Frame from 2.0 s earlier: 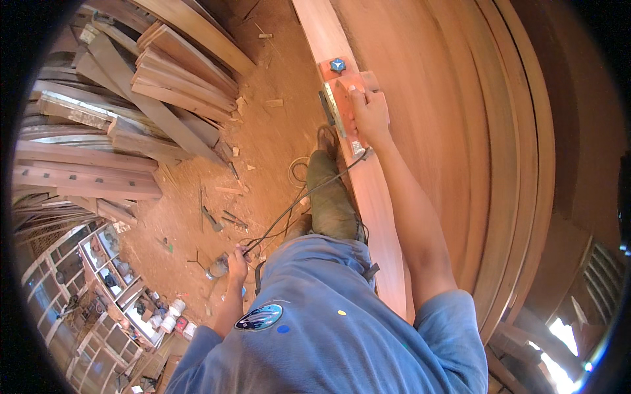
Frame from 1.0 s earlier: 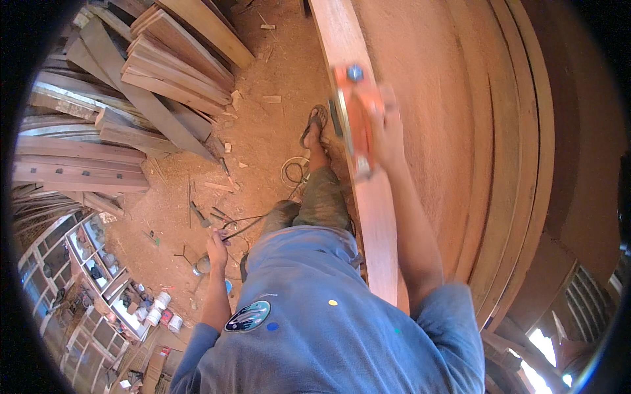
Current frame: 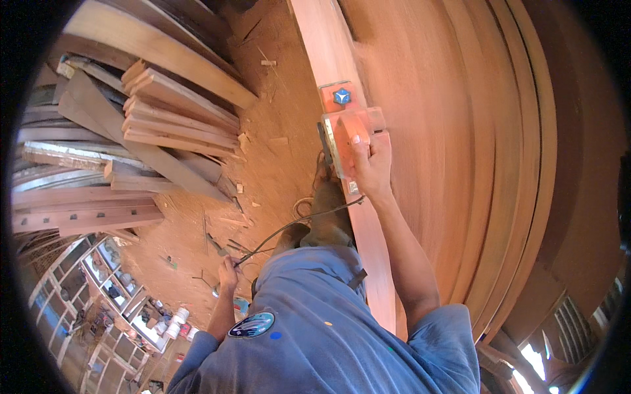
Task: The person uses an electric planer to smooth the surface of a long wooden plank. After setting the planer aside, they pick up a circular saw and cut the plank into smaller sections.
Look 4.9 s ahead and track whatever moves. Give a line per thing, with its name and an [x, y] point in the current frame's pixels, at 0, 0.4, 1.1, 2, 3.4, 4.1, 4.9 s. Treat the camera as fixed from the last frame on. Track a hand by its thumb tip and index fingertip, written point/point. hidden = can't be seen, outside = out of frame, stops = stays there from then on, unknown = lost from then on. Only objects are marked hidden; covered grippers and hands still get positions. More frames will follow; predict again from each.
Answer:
orange electric planer: [348, 133] [331, 65] outside [347, 125] outside [378, 296] [275, 370]
black power cord: [294, 223] [284, 189] [264, 66] [271, 190] [220, 121] [267, 200] [280, 290]
left hand: [225, 254]/[238, 262] [209, 232]/[224, 241] [194, 134]/[212, 142] [209, 195]/[220, 206] [191, 112]/[201, 127] [240, 101]/[231, 115] [326, 250]/[312, 237]
right hand: [354, 137]/[348, 141] [331, 59]/[332, 73] outside [349, 148]/[348, 151] outside [370, 313]/[374, 312] [272, 377]/[272, 374]

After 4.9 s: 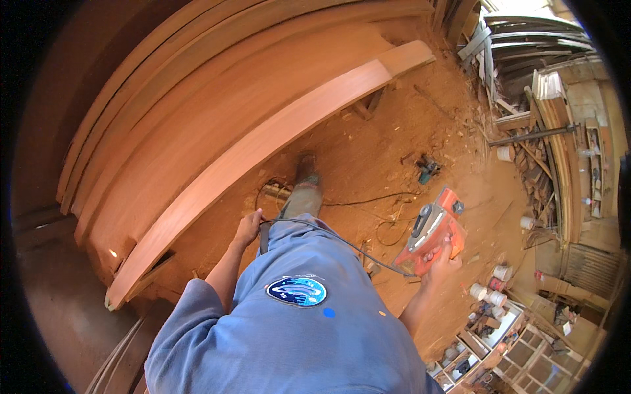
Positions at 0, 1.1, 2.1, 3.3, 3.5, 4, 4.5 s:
orange electric planer: [434, 233] [398, 73] [406, 65] [410, 59] [411, 57] [412, 54] [405, 54]
black power cord: [335, 234] [409, 151] [426, 132] [425, 120] [423, 119] [421, 115] [423, 112]
left hand: [260, 209]/[262, 221] [383, 196]/[390, 205] [429, 184]/[438, 186] [461, 160]/[466, 161] [462, 160]/[467, 160] [464, 158]/[468, 157] [467, 151]/[469, 149]
right hand: [447, 238]/[445, 237] [408, 70]/[411, 77] [418, 60]/[410, 64] [412, 55]/[402, 57] [410, 53]/[411, 58] [409, 49]/[412, 54] [402, 49]/[402, 52]

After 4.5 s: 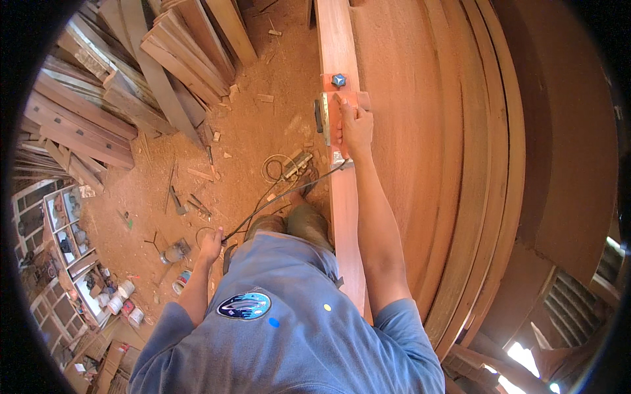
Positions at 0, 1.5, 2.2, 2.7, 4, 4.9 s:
orange electric planer: [340, 113] [347, 111] [343, 110] [344, 112] [287, 368] [227, 393]
black power cord: [284, 194] [267, 188] [257, 188] [256, 198] [225, 301] [232, 343]
left hand: [220, 226]/[223, 241] [192, 218]/[197, 235] [185, 223]/[191, 235] [188, 245]/[195, 255] [201, 267]/[196, 268] [252, 319]/[242, 308]
right hand: [343, 102]/[345, 118] [349, 95]/[351, 108] [349, 91]/[347, 107] [350, 92]/[350, 100] [299, 377]/[301, 372] outside

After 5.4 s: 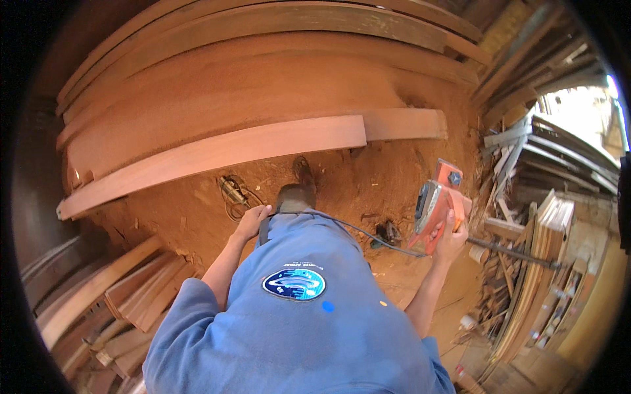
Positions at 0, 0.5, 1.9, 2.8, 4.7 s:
orange electric planer: [439, 207] [389, 109] [257, 122] [329, 118] [124, 165]
black power cord: [340, 222] [364, 201] [328, 207] [340, 263] [244, 217]
left hand: [269, 207]/[265, 216] [286, 234]/[292, 251] [306, 285]/[325, 289] [317, 270]/[335, 277] [242, 290]/[262, 293]
right hand: [453, 211]/[446, 218] [401, 110]/[402, 118] [259, 120]/[272, 121] [342, 108]/[340, 113] [119, 167]/[133, 163]

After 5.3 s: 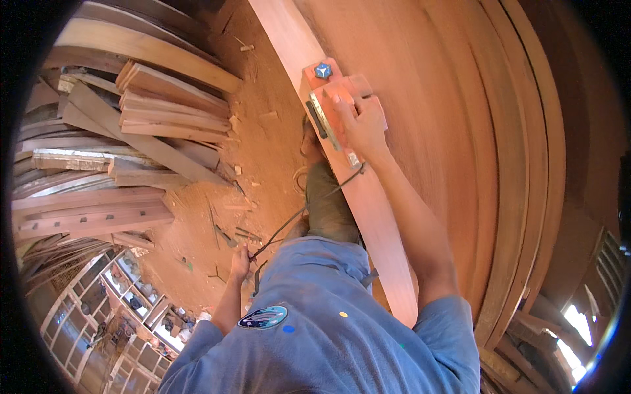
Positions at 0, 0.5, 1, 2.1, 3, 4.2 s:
orange electric planer: [337, 106] [309, 37] outside outside outside outside
black power cord: [304, 209] [276, 165] [255, 121] [227, 57] [213, 83] [235, 66]
left hand: [243, 242]/[253, 258] [212, 187]/[217, 209] [190, 151]/[197, 175] [173, 90]/[179, 105] [172, 95]/[178, 112] [179, 98]/[182, 113]
right hand: [333, 99]/[345, 114] [302, 39]/[312, 54] outside/[277, 1] outside outside outside

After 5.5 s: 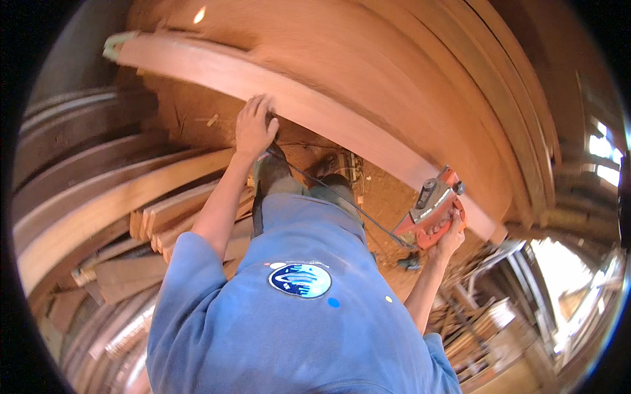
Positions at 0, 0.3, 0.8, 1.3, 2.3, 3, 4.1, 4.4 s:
orange electric planer: [432, 210] [410, 266] [360, 282] [338, 275] [327, 265] [323, 251] [329, 251] [329, 251]
black power cord: [340, 196] [350, 215] [344, 220] [335, 247] [338, 221] [323, 202] [334, 205] [334, 205]
left hand: [274, 121]/[269, 97] [308, 143]/[313, 102] [295, 132]/[302, 95] [309, 121]/[304, 94] [448, 194]/[473, 192] [471, 177]/[490, 172] [453, 220]/[459, 205] [381, 143]/[374, 118]
right hand: [456, 212]/[451, 211] [433, 277]/[427, 278] [383, 294]/[380, 296] [362, 294]/[360, 286] [339, 283]/[337, 283] [331, 257]/[323, 257] [364, 258]/[361, 258] [388, 243]/[385, 243]

